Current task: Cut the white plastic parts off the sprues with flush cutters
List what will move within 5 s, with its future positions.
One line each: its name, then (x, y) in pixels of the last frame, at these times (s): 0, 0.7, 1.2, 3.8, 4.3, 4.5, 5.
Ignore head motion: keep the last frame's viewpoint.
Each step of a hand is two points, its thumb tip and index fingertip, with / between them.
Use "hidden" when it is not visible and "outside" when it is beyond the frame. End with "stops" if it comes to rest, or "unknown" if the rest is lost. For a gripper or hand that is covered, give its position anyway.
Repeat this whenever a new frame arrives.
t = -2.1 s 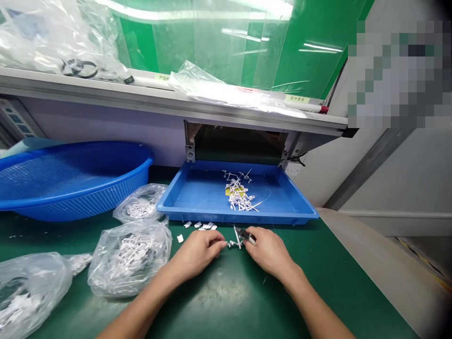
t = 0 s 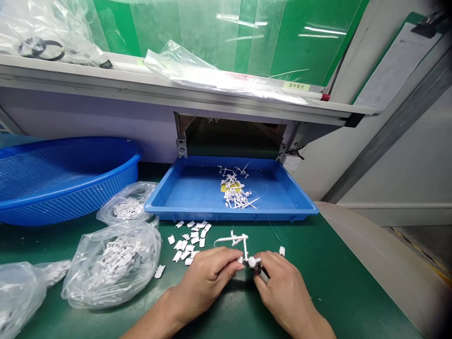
flush cutters: (260, 270) (250, 263) (262, 268) hidden hidden hidden (283, 211)
white plastic sprue: (242, 244) (247, 250) (231, 283) hidden hidden hidden hidden
left hand: (239, 265)/(245, 261) (114, 202)/(118, 198) (224, 285)/(234, 269) unknown
right hand: (261, 272)/(256, 272) (253, 272)/(249, 261) (247, 284)/(241, 285) unknown

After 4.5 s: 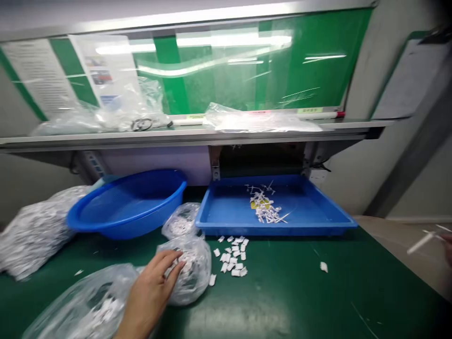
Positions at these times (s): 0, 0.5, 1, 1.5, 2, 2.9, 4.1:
flush cutters: hidden (323, 221) (304, 257) (312, 241) (321, 226) (320, 240) (299, 253)
white plastic sprue: hidden hidden hidden hidden (283, 185) (278, 235) (302, 258)
flat white plastic part: hidden hidden hidden hidden hidden (293, 235) (323, 269)
left hand: (186, 265)/(186, 256) (257, 197)/(254, 197) (266, 197)/(262, 198) (271, 191)/(267, 190) (286, 192)/(279, 193) (283, 239)/(282, 239) (292, 251)/(293, 244)

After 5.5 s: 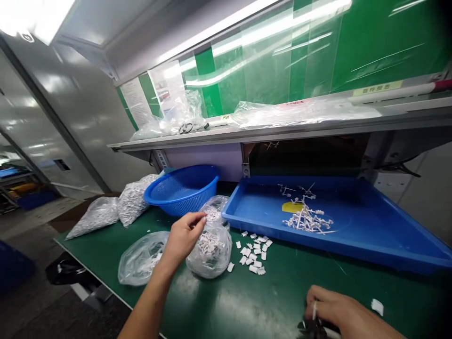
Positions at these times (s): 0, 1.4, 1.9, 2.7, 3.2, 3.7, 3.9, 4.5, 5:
flush cutters: hidden (368, 260) (329, 270) (331, 276) (310, 261) (303, 266) (303, 269) (311, 263) (309, 267)
white plastic sprue: hidden (298, 229) (302, 241) (298, 254) (298, 254) (297, 264) (299, 268) (294, 237) (298, 242)
small white plastic part: hidden hidden (309, 259) (312, 267) (190, 205) hidden hidden hidden hidden
flat white plastic part: hidden hidden hidden hidden (289, 266) (287, 263) (287, 260) (285, 249) (287, 255)
left hand: (209, 219)/(209, 215) (311, 253)/(305, 249) (316, 265)/(312, 260) (321, 274)/(319, 268) (199, 206)/(197, 203) (273, 260)/(276, 250) (291, 271)/(290, 277) (291, 254)/(291, 251) (292, 257)/(295, 256)

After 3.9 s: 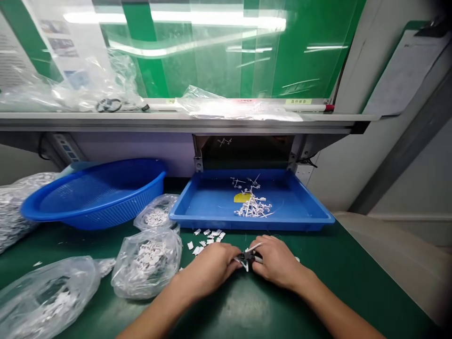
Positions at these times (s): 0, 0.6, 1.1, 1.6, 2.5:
flush cutters: (251, 257) (257, 250) (255, 254) (255, 253) (260, 257)
white plastic sprue: (247, 258) (243, 229) (246, 234) (247, 231) (251, 237)
flat white plastic part: (237, 253) (235, 244) (238, 249) (238, 246) (242, 251)
left hand: (240, 264)/(240, 270) (241, 246)/(240, 244) (242, 250)/(244, 248) (243, 247)/(244, 246) (245, 253)/(246, 250)
right hand: (257, 261)/(253, 257) (260, 254)/(254, 250) (259, 256)/(254, 255) (258, 255)/(252, 251) (262, 260)/(264, 264)

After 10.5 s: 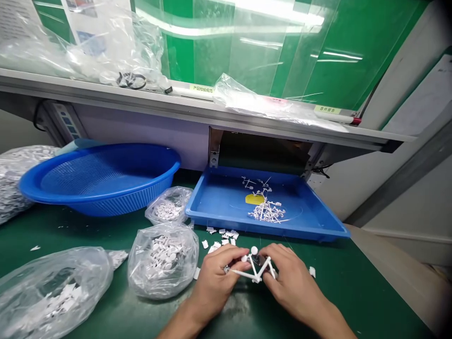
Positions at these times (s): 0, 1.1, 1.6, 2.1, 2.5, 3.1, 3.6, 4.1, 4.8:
flush cutters: (263, 261) (261, 264) (305, 256) (282, 291) (283, 278) (283, 274) (279, 294) (277, 284) (290, 301)
white plastic sprue: (256, 273) (260, 277) (272, 295) (281, 315) (269, 293) (265, 288) (263, 272) (256, 252) (252, 257)
small white plastic part: hidden hidden hidden hidden hidden hidden hidden (259, 277) (270, 291)
left hand: (247, 262)/(252, 255) (252, 265)/(257, 261) (238, 250)/(241, 244) (213, 248)/(218, 239) (237, 276)/(240, 268) (274, 281)/(278, 271) (269, 287)/(268, 287) (262, 283)/(264, 280) (273, 298)/(278, 297)
right hand: (270, 270)/(261, 265) (267, 271)/(265, 274) (303, 265)/(298, 264) (280, 297)/(275, 296) (277, 286)/(279, 293) (274, 287)/(271, 289) (285, 293)/(273, 281) (285, 295)/(276, 288) (297, 306)/(297, 316)

